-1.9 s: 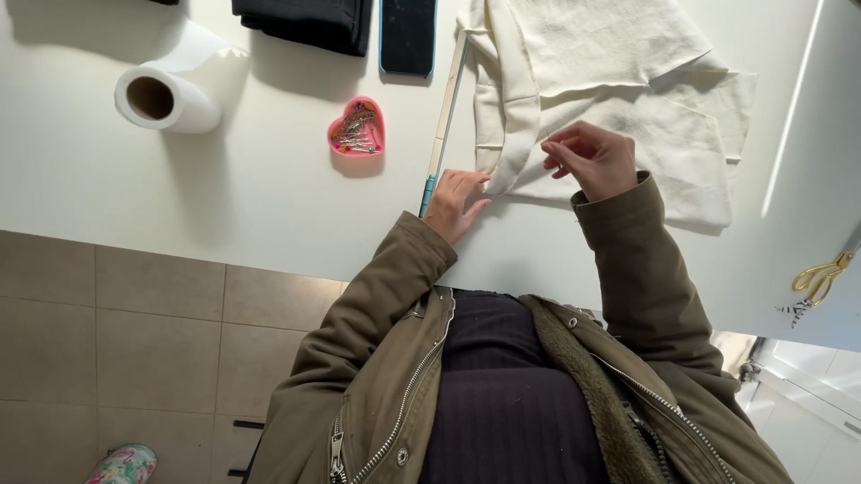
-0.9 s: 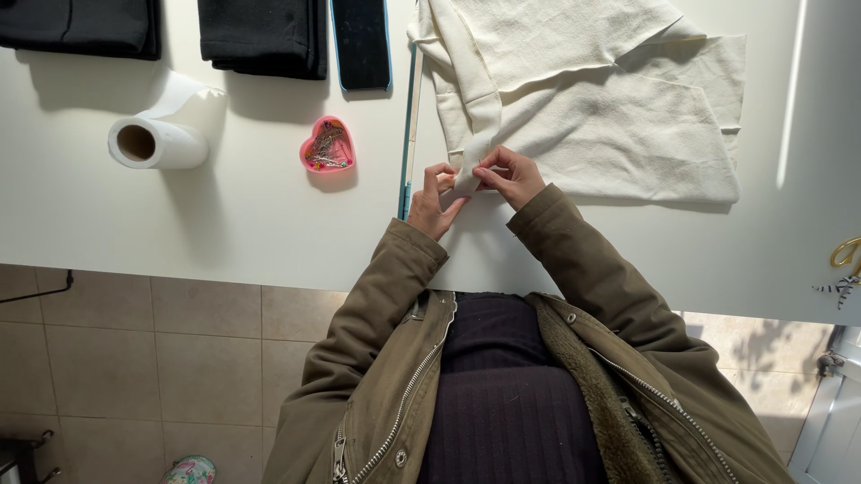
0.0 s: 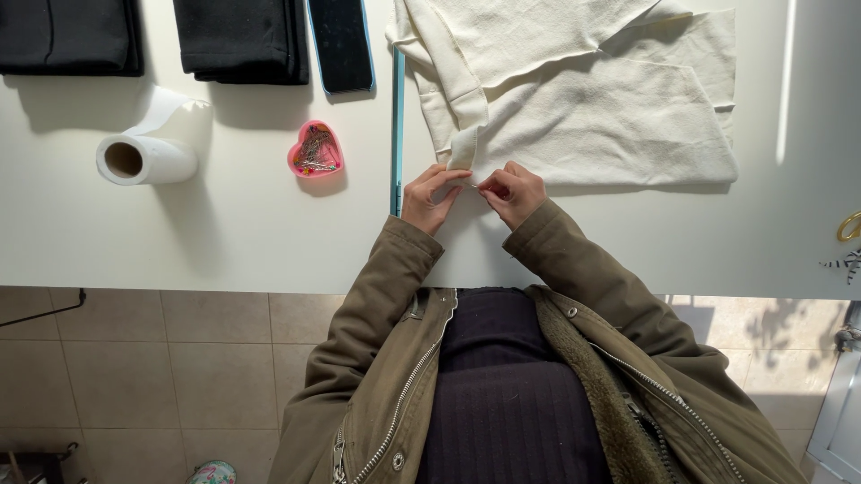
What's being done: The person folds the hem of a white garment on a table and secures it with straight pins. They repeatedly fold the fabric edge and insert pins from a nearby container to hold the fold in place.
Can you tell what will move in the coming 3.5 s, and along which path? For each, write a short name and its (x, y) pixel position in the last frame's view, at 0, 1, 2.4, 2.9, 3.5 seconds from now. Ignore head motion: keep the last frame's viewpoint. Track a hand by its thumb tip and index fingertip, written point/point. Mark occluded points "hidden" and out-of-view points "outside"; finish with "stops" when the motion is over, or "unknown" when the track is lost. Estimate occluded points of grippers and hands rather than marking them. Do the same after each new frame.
white garment: (572, 78) (572, 79) (571, 85) (573, 83) (569, 38)
left hand: (460, 190)/(469, 172) (463, 193)/(469, 177) (465, 201)/(471, 181) (462, 204)/(475, 182) (458, 224)/(468, 209)
right hand: (482, 194)/(484, 190) (485, 191)/(482, 185) (485, 192)/(481, 187) (485, 195)/(481, 186) (447, 84)/(423, 99)

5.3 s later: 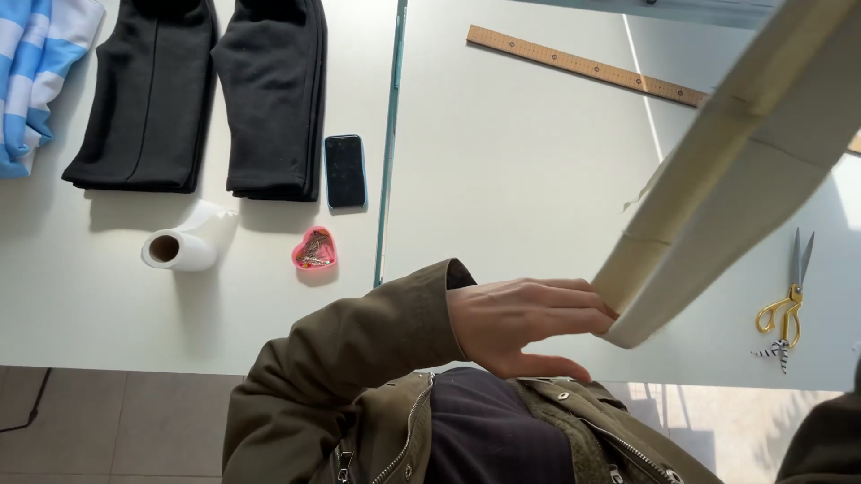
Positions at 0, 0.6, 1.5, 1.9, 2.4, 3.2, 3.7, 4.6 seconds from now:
white garment: (733, 175) (509, 192) (507, 209) stops
left hand: (579, 387)/(617, 340) (443, 342)/(441, 311) (423, 244)/(420, 255) (418, 253)/(422, 250) (424, 250)/(423, 249) (417, 248)/(419, 250) (415, 248)/(420, 248) (421, 244)/(421, 251)
right hand: (750, 73)/(767, 61) (393, 177)/(386, 171) (522, 227)/(528, 210) (434, 245)/(435, 246) (426, 249)/(431, 246) (443, 301)/(442, 294) (420, 246)/(424, 248) (440, 301)/(446, 312)

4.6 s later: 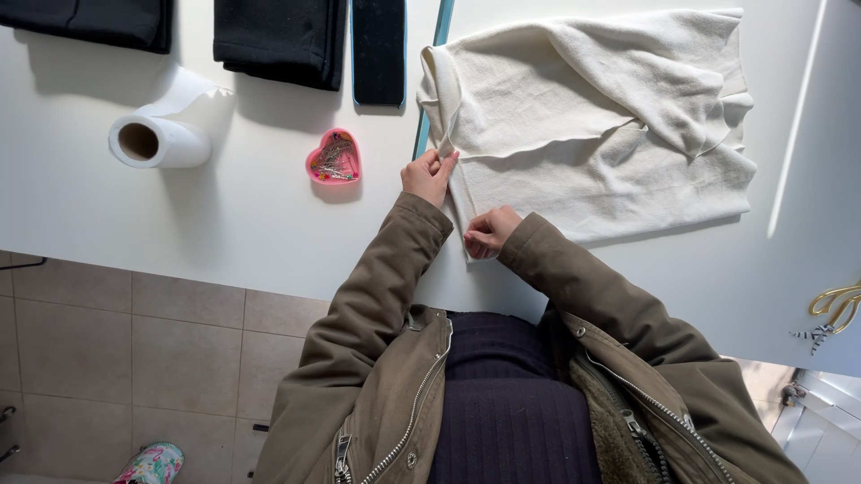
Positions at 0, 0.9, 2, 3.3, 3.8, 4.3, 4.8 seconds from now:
yellow-headed straight pin: hidden hidden (527, 175) (476, 185) (463, 157) (460, 166) (472, 166)
left hand: (456, 154)/(452, 161) (410, 153)/(410, 156) (453, 162)/(451, 165) (440, 159)/(448, 160) (440, 161)/(449, 162) (440, 164)/(448, 161) (446, 166)/(447, 163)
right hand: (466, 229)/(471, 242) (353, 163)/(345, 153) (529, 171)/(525, 166) (481, 170)/(480, 173) (474, 160)/(468, 158) (465, 168)/(461, 168) (480, 163)/(478, 165)

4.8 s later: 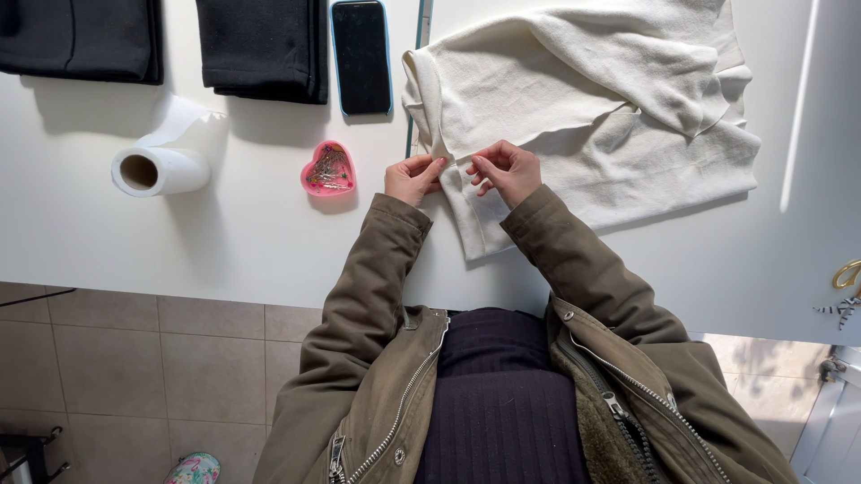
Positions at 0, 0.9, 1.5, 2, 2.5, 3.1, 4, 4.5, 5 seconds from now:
white garment: (581, 118) (581, 121) (578, 118) (577, 120) (579, 120) (583, 124) (568, 117) (562, 125) (557, 126)
yellow-headed straight pin: (467, 160) (466, 183) (461, 181) (461, 177) (462, 169) (466, 172) (448, 165) stops
left hand: (442, 162)/(443, 159) (441, 162)/(442, 157) (447, 167)/(442, 157) (444, 165)/(440, 155) (442, 170)/(443, 153) (445, 175)/(448, 165) (417, 166)/(420, 153) (447, 208)/(433, 186) (468, 238)/(470, 214)
right hand: (475, 156)/(473, 158) (480, 162)/(477, 165) (468, 164)/(472, 167) (470, 163)/(470, 165) (474, 162)/(471, 164) (475, 166)/(472, 168) (534, 139)/(532, 137) (490, 173)/(491, 172) (484, 172)/(485, 167)

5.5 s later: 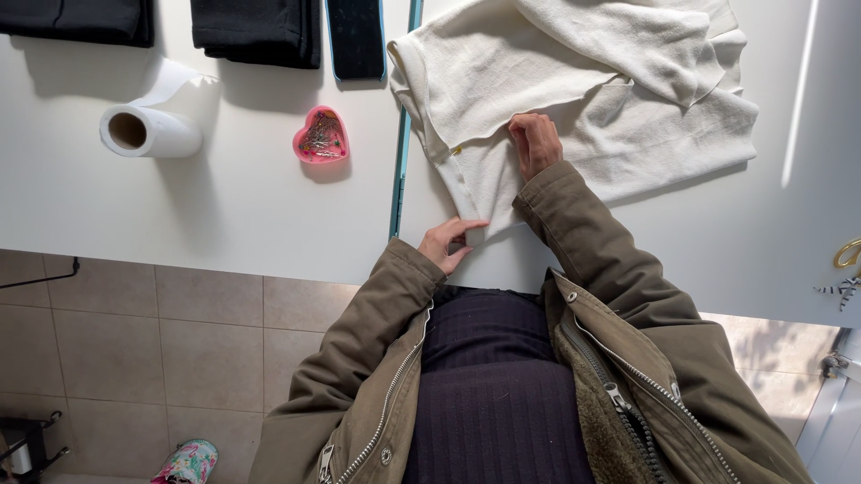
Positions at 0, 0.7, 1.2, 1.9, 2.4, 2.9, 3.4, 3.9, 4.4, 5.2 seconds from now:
white garment: (570, 101) (602, 108) (583, 98) (632, 93) (803, 207) outside (548, 52) (545, 76) (566, 1) (553, 7)
red-headed straight pin: hidden hidden hidden hidden outside (434, 86) (409, 121) stops
left hand: (470, 249)/(485, 220) (473, 183)/(467, 147) (481, 190)/(478, 149) (465, 143)/(436, 106) (469, 14)/outside outside (391, 139)/(410, 87) (393, 157)/(396, 103) (440, 195)/(447, 168) (436, 196)/(431, 163)
right hand: (512, 127)/(514, 126) (342, 153)/(331, 142) (457, 138)/(479, 127) (591, 156)/(606, 154) outside outside (621, 210)/(628, 201) (595, 225)/(618, 214) (342, 117)/(343, 104) (340, 120)/(328, 108)

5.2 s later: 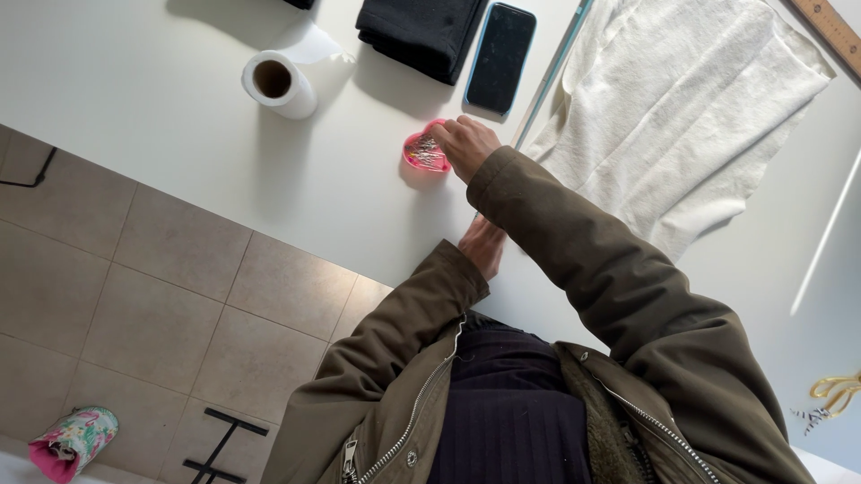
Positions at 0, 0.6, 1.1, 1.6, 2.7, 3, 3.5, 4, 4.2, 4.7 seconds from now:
white garment: (673, 121) (621, 158) (611, 163) (618, 165) (614, 169) (610, 166) (605, 167) (606, 164) (610, 166) (612, 169)
silver straight pin: hidden (571, 290) (591, 275) (559, 232) (556, 237) (553, 241) (565, 249) (579, 271) (587, 277) (569, 264)
left hand: (501, 240)/(511, 210) (491, 218)/(517, 214) (507, 205)/(497, 197) (504, 198)/(510, 192) (470, 205)/(479, 176) (481, 216)/(484, 178) (523, 251)/(536, 208) (556, 245)/(557, 233) (558, 242)/(553, 231) (531, 218)/(520, 202)
right hand: (444, 146)/(437, 131) (577, 288)/(587, 289) (588, 285)/(595, 284) (556, 236)/(564, 239) (552, 240)/(562, 242) (552, 242)/(560, 243) (562, 252)/(572, 250) (576, 274)/(586, 275) (585, 279)/(593, 279) (575, 266)/(573, 264)

